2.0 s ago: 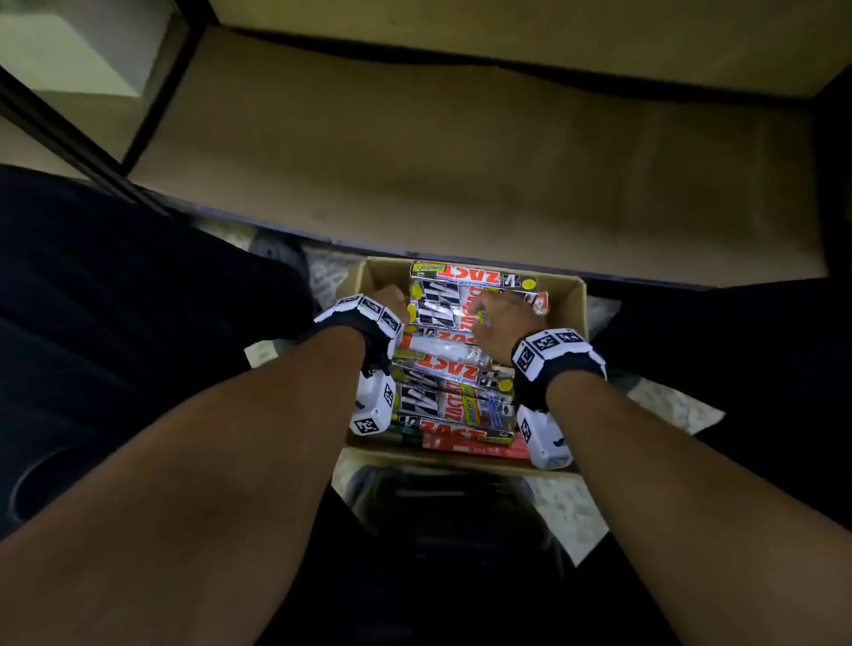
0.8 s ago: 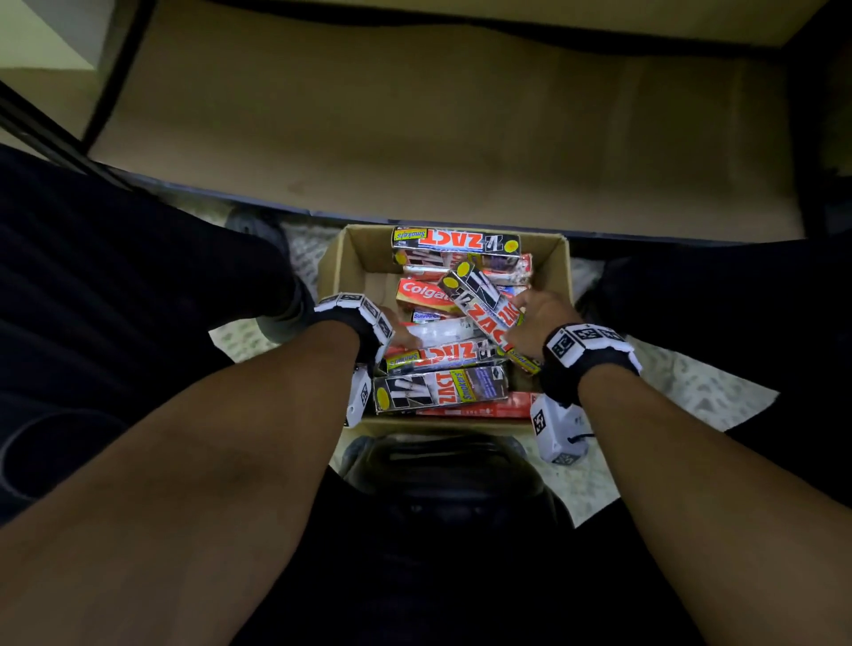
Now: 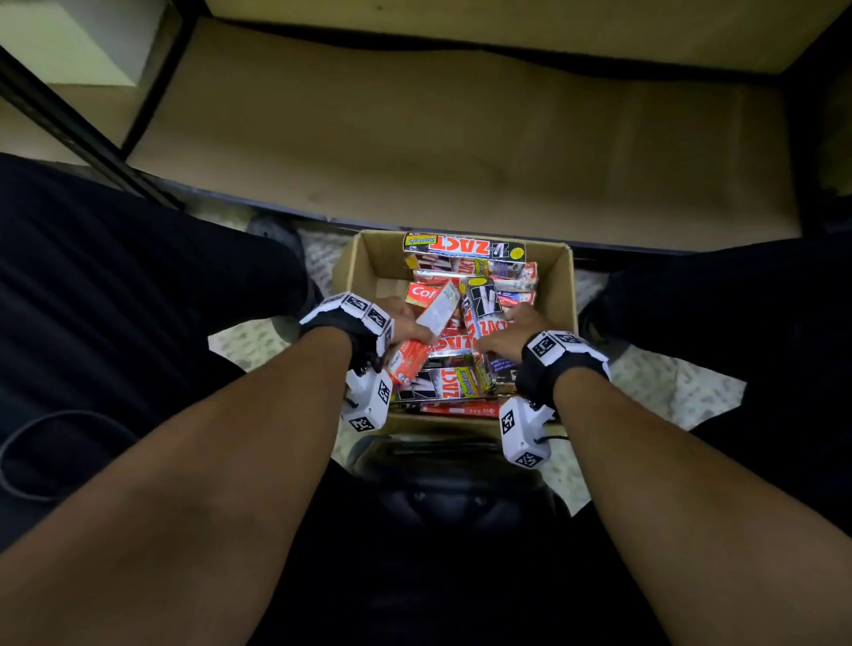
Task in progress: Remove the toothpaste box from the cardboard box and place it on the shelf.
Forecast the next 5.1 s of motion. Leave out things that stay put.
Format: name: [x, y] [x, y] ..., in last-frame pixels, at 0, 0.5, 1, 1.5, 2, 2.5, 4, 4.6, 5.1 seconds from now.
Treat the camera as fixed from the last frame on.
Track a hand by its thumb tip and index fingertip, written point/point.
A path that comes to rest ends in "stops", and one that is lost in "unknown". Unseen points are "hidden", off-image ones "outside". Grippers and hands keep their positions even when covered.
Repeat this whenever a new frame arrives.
white and red Pepsodent toothpaste box: [423, 333] [427, 342] [438, 325] [472, 176] outside outside outside stops
black and silver Zact toothpaste box: [487, 329] [485, 332] [494, 311] [545, 150] hidden outside outside stops
left hand: [438, 340]/[415, 344] [445, 335]/[417, 329] [446, 311]/[425, 311] [493, 147]/[458, 152] unknown
right hand: [469, 349]/[503, 327] [469, 333]/[492, 317] [470, 311]/[502, 290] [530, 148]/[572, 121] unknown

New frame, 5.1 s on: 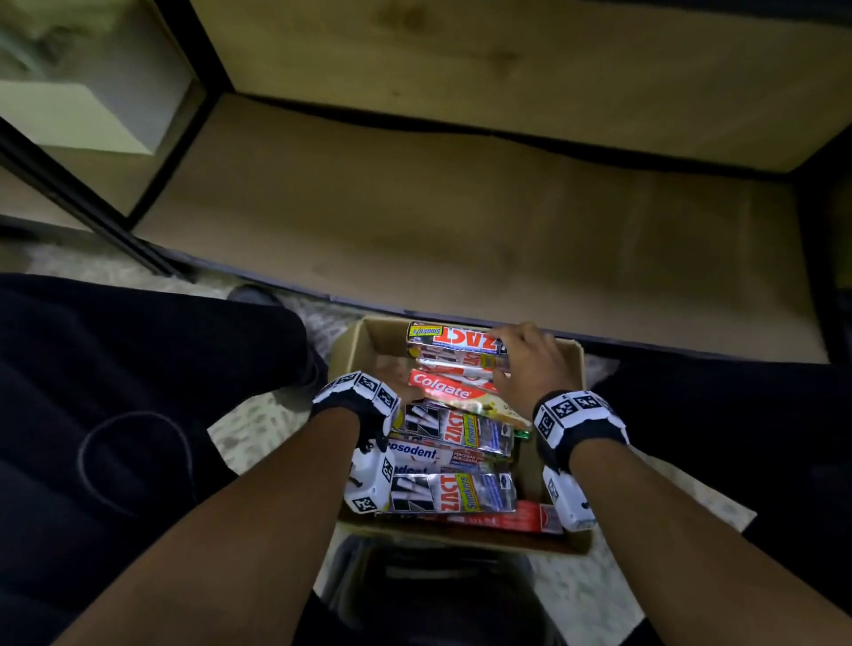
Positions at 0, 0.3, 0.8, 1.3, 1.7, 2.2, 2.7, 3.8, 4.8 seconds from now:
red and yellow Colgate toothpaste box: [467, 398] [467, 398] [466, 390] [466, 384] [431, 365] [427, 408] [450, 414] [476, 377] outside
black and silver Zact toothpaste box: [461, 338] [461, 338] [465, 346] [495, 372] [503, 401] [496, 405] [495, 404] [544, 366] hidden
left hand: [428, 394]/[403, 378] [433, 379]/[409, 378] [438, 384]/[418, 379] [446, 368]/[423, 340] [400, 310]/[386, 287] [436, 343]/[419, 337] [455, 411]/[446, 405] [485, 380]/[454, 341] outside
right hand: [497, 371]/[492, 334] [496, 367]/[494, 330] [504, 369]/[498, 346] [520, 402]/[526, 382] [512, 425]/[523, 416] [505, 430]/[512, 433] [480, 409]/[507, 388] [510, 373]/[553, 344] unknown

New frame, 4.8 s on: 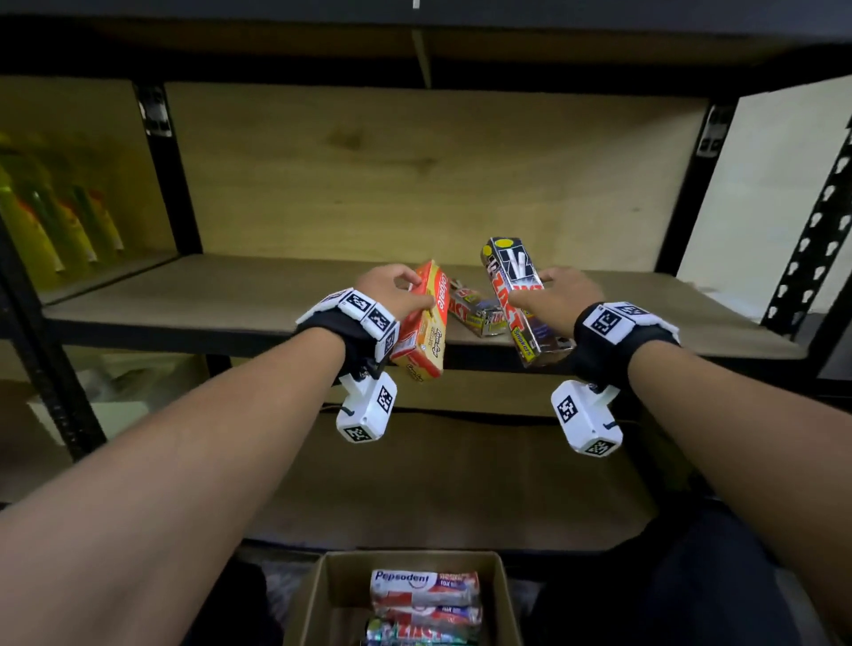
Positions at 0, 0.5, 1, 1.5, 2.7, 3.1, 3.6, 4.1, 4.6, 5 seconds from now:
red and yellow Colgate toothpaste box: [426, 321] [423, 299] [426, 292] [415, 293] stops
black and silver Zact toothpaste box: [523, 301] [507, 296] [497, 304] stops
black and silver Zact toothpaste box: outside outside outside outside outside outside outside [383, 645] [383, 626] [386, 629]
white and red Pepsodent toothpaste box: [425, 585] [425, 585] [425, 585] [425, 585] [425, 585] [417, 565] [421, 583] [442, 604] [443, 616] [443, 615]
left hand: [437, 299]/[423, 284] [432, 273]/[424, 262] [431, 271]/[424, 272] [420, 311]/[409, 310] outside/[384, 617] outside/[392, 638] outside outside outside/[372, 629] [403, 642]/[386, 613]
right hand: [504, 291]/[517, 299] [500, 284]/[506, 281] [500, 288]/[499, 295] [495, 319]/[496, 330] [442, 574]/[434, 561] [434, 604]/[431, 574] [439, 614]/[438, 588] [434, 616]/[461, 629] [434, 642]/[453, 629] [441, 636]/[450, 626]

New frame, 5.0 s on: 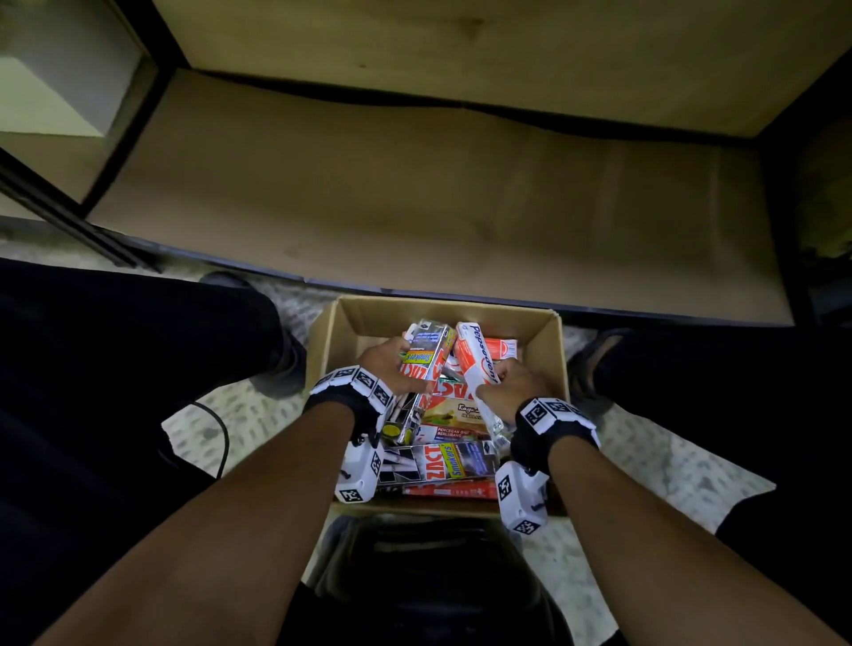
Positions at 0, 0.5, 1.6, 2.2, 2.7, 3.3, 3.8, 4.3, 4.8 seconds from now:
black and silver Zact toothpaste box: [415, 378] [430, 375] outside outside outside outside outside stops
white and red Pepsodent toothpaste box: [483, 378] [488, 381] outside outside outside outside outside stops
left hand: [434, 391]/[414, 358] [448, 375]/[427, 343] unknown
right hand: [477, 390]/[487, 379] [481, 385]/[484, 386] outside unknown

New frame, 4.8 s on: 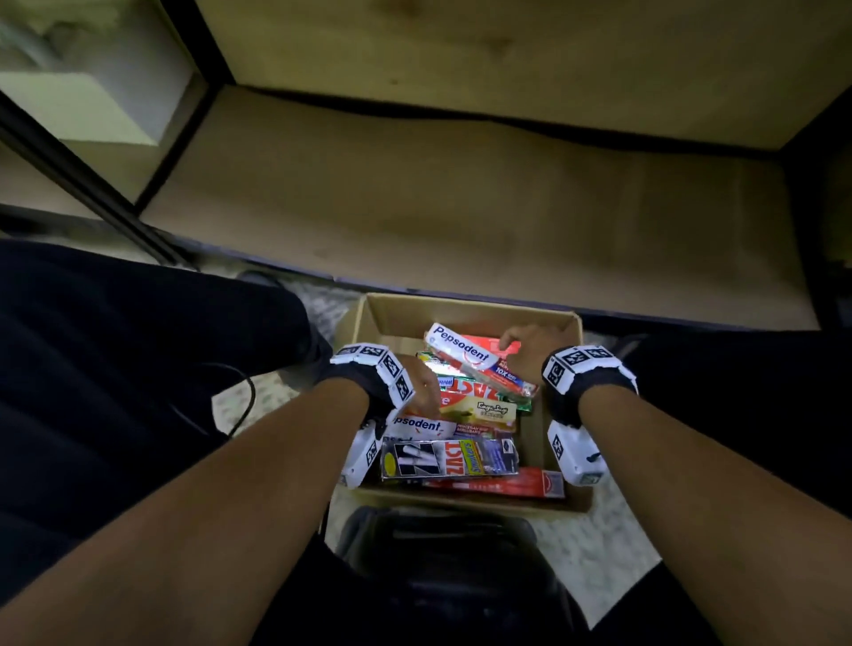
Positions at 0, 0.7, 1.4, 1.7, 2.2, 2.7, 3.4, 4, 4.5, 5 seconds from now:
black and silver Zact toothpaste box: [450, 457] [454, 450] [415, 403] [416, 400] [420, 398] [427, 390] [476, 334] outside outside outside
white and red Pepsodent toothpaste box: [479, 360] [480, 360] [492, 395] [484, 404] [482, 402] [487, 395] [553, 321] outside outside outside
left hand: [431, 413]/[430, 404] [447, 475]/[451, 458] [419, 421]/[401, 400] [419, 430]/[398, 390] [428, 415]/[417, 382] [447, 401]/[425, 377] [510, 318]/[476, 305] outside outside outside
right hand: [512, 357]/[501, 351] [508, 390]/[500, 359] [499, 419]/[512, 407] [476, 418]/[496, 415] [469, 406]/[485, 388] [475, 399]/[495, 380] [534, 317]/[568, 301] outside outside outside

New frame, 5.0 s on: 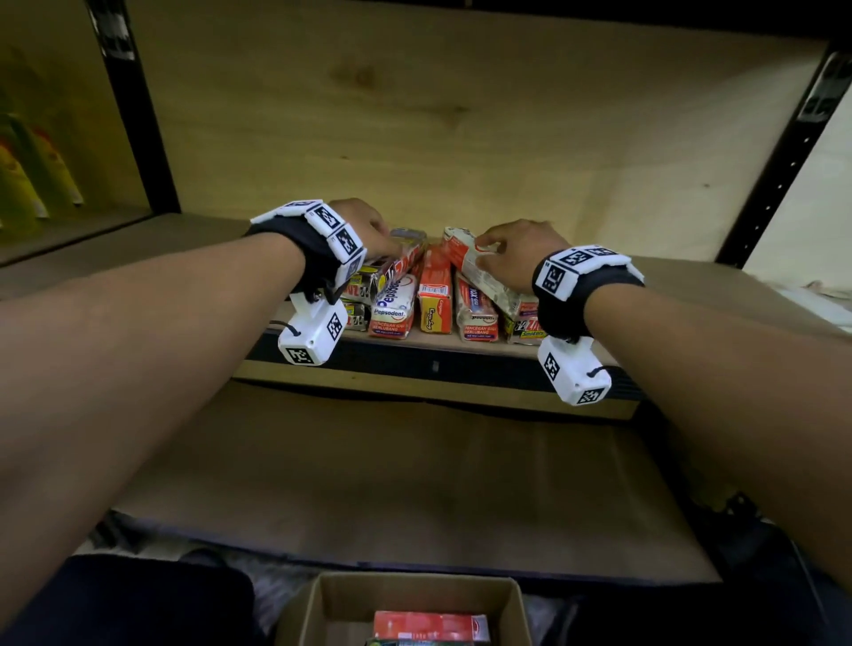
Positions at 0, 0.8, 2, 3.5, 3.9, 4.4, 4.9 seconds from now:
red and yellow Colgate toothpaste box: outside outside outside outside outside [386, 644] outside
left hand: [410, 248]/[390, 250] [429, 355]/[421, 366] outside outside outside [367, 590]/[354, 582] [388, 627]/[368, 622]
right hand: [479, 251]/[477, 239] [533, 349]/[530, 358] outside outside outside outside outside

